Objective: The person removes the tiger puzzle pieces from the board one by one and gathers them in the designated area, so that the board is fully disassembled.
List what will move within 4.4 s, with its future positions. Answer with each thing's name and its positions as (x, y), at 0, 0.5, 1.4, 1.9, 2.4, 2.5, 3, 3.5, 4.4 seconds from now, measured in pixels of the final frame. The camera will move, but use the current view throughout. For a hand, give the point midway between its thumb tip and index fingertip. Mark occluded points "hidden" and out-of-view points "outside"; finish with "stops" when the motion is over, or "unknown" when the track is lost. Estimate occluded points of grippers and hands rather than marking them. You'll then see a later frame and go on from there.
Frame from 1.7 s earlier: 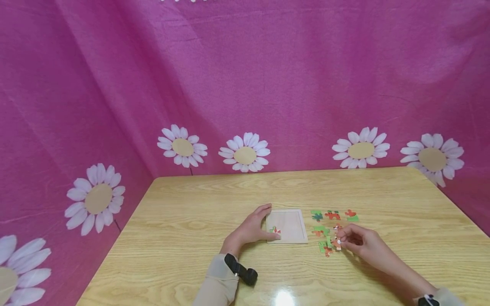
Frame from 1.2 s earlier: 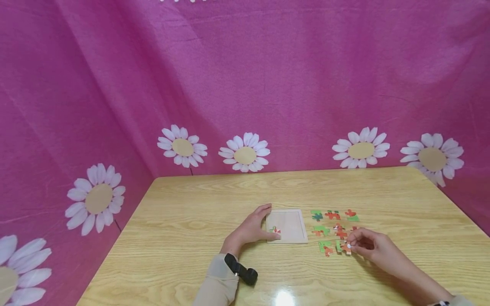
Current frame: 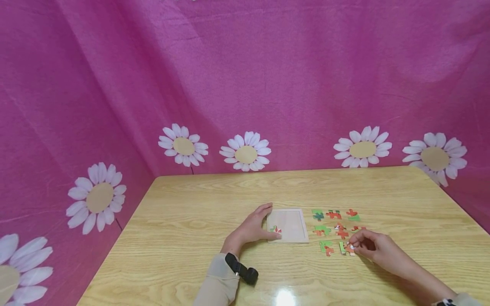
right hand: (349, 241) (344, 240) (316, 230) (293, 225) (282, 224) (281, 224) stops

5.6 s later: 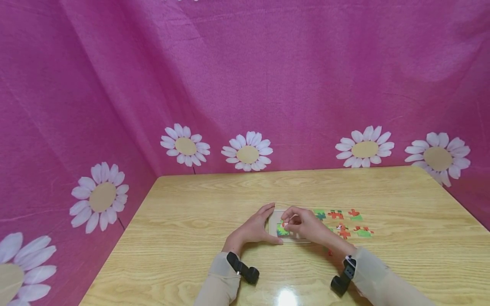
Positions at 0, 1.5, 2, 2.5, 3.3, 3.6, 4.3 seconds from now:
green corner puzzle piece: (283, 229) (308, 231) (319, 233) (331, 238) (348, 242) (354, 243) hidden
right hand: (285, 220) (308, 222) (319, 225) (329, 227) (345, 231) (352, 232) unknown

